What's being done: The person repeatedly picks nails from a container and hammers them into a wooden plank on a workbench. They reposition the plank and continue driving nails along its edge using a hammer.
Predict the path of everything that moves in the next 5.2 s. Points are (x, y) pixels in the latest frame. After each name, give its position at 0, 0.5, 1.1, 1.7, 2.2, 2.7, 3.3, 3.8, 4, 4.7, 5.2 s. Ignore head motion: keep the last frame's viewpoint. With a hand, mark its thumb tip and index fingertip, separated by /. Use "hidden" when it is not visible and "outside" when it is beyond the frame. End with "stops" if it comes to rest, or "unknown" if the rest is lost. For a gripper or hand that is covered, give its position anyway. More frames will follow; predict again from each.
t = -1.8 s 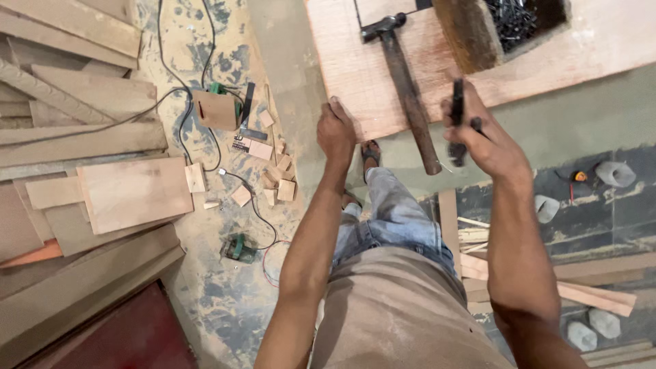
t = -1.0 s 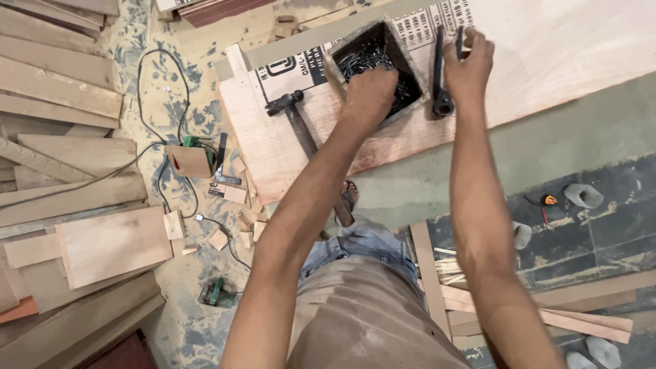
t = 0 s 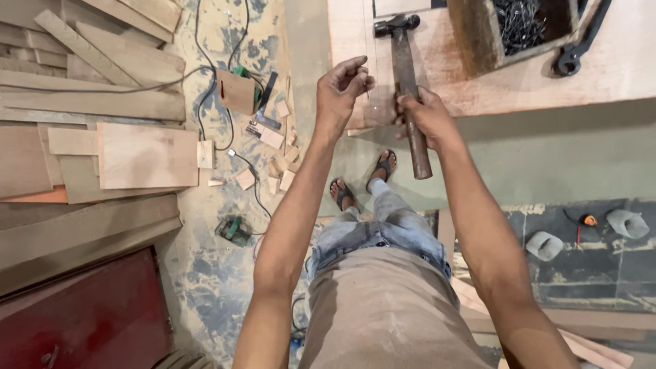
ball-peen hammer with wooden handle: (407, 84) (402, 104) (404, 107) (388, 107) (379, 120) (365, 126) (352, 137) (356, 134) (362, 138) (371, 139) (393, 164)
small dark nail: (366, 74) (351, 99) (355, 105) (348, 102) (349, 104) (332, 111) (321, 115) stops
left hand: (364, 74)/(364, 59) (359, 101)/(356, 85) (352, 101)/(353, 87) (355, 105)/(341, 75) (353, 103)/(339, 72) (341, 106)/(328, 76) (309, 142)/(314, 110) (312, 140)/(314, 109) stops
right hand: (398, 100)/(398, 99) (402, 127)/(399, 124) (405, 128)/(401, 126) (410, 150)/(419, 134) (407, 158)/(417, 145) (395, 159)/(406, 149) (394, 166)/(406, 155) (396, 169)/(412, 155) (389, 159)/(404, 152) (398, 173)/(410, 165) (402, 172)/(411, 168)

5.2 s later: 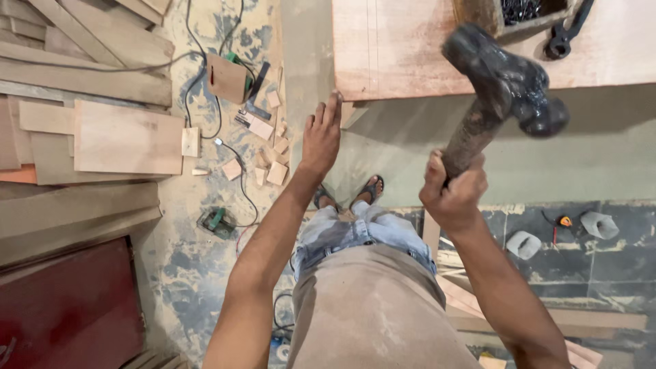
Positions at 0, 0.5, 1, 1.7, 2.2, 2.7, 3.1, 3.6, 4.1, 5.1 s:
ball-peen hammer with wooden handle: (477, 125) (445, 123) (417, 116) (412, 99) (428, 101) (468, 114) (471, 101) (572, 202) (406, 120) (385, 121)
right hand: (432, 162)/(442, 159) (414, 157)/(425, 151) (413, 155)/(426, 157) (421, 152)/(435, 145) (422, 154)/(437, 148) (435, 164)/(444, 171) (443, 159)/(451, 160) (459, 165)/(455, 170) (400, 161)/(412, 160) (393, 163)/(404, 154)

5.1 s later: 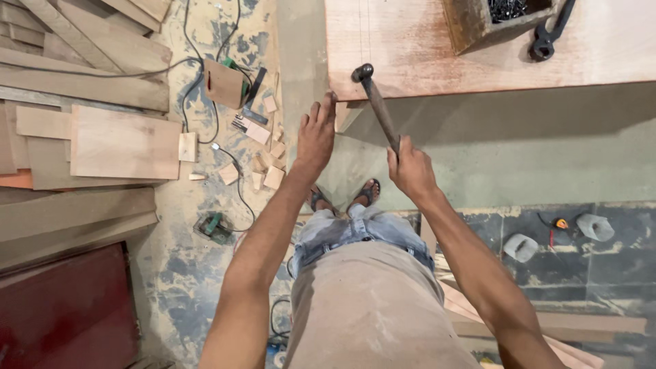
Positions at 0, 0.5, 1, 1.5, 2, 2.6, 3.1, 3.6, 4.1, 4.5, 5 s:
ball-peen hammer with wooden handle: (380, 110) (379, 110) (397, 120) (401, 122) (398, 124) (388, 123) (391, 121) (397, 123) (410, 124) (417, 113) (402, 96)
left hand: (325, 128)/(329, 98) (326, 129)/(330, 99) (362, 114)/(328, 75) (343, 118)/(334, 77) (357, 116)/(331, 79) (322, 132)/(328, 98) (358, 125)/(332, 86) (357, 114)/(340, 79) (355, 105)/(326, 78) (353, 90)/(330, 77) (506, 78)/(499, 75)
right hand: (390, 151)/(401, 142) (387, 148)/(398, 144) (394, 146)/(399, 147) (395, 148)/(401, 151) (393, 150)/(397, 152) (390, 159)/(398, 131) (394, 150)/(401, 115) (397, 150)/(406, 116) (406, 152)/(420, 118) (409, 132)/(409, 138) (404, 112)/(403, 117)

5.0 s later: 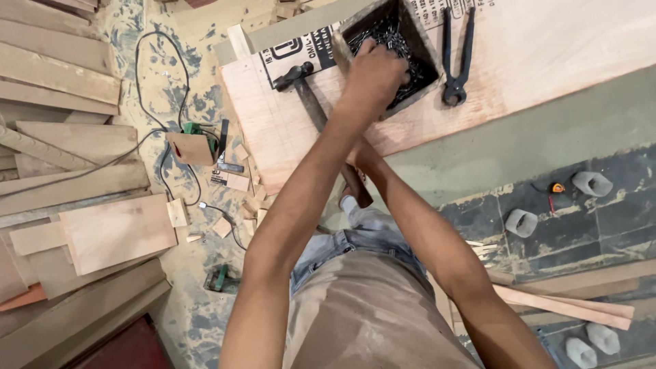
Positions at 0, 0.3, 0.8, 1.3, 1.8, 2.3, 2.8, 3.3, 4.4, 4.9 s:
ball-peen hammer with wooden handle: (319, 120) (315, 123) (345, 122) (335, 115) (333, 119) (332, 118) (331, 119) (330, 121) (332, 132) (324, 129)
left hand: (403, 81)/(396, 79) (386, 87)/(388, 80) (314, 72)/(316, 61) (282, 118)/(282, 113) (289, 118)/(285, 115) (290, 120)/(286, 116) (289, 119)/(284, 117) stops
right hand: (326, 135)/(328, 139) (323, 138)/(324, 140) (343, 134)/(345, 138) (331, 127)/(335, 130) (327, 129)/(332, 132) (327, 130)/(332, 132) (327, 130)/(330, 132) (331, 135)/(326, 130) (341, 160)/(344, 141) (342, 160)/(345, 142)

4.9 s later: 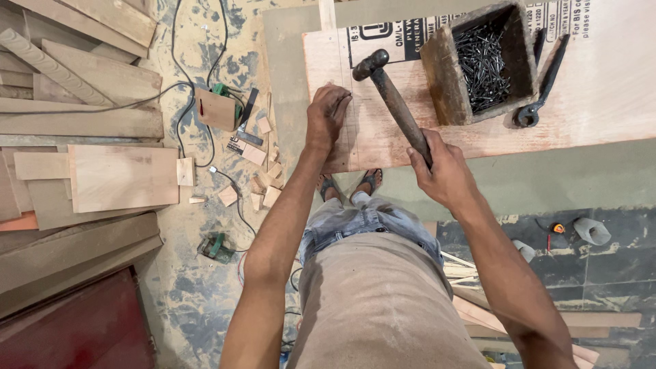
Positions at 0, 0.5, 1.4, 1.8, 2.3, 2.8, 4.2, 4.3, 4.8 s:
ball-peen hammer with wooden handle: (401, 115) (394, 114) (409, 126) (430, 118) (468, 119) (422, 106) (376, 116) (401, 106) (389, 113)
left hand: (351, 96)/(348, 92) (347, 96)/(346, 90) (347, 101)/(345, 96) (348, 101)/(345, 95) (340, 109)/(338, 100) (332, 123)/(333, 105) stops
right hand: (411, 151)/(418, 133) (409, 156)/(420, 142) (407, 164)/(420, 149) (419, 165)/(434, 151) (424, 154)/(440, 145) (404, 146)/(416, 141) (387, 149)/(397, 136) (402, 158)/(408, 149) (396, 162)/(404, 156)

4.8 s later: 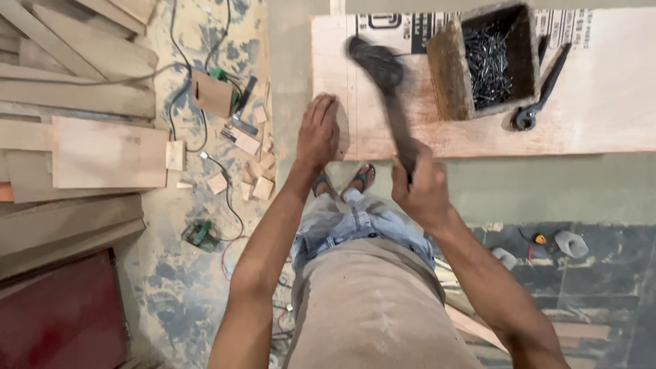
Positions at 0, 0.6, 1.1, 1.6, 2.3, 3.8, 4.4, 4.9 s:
ball-peen hammer with wooden handle: (396, 113) (509, 123) (409, 52) (402, 53) (410, 37) (384, 105) (451, 103) (448, 146)
right hand: (400, 162)/(408, 156) (427, 159)/(433, 149) (442, 72)/(424, 40) (432, 69)/(414, 52) (437, 66)/(424, 41) (398, 153)/(410, 137) (416, 156)/(429, 144) (395, 157)/(401, 144)

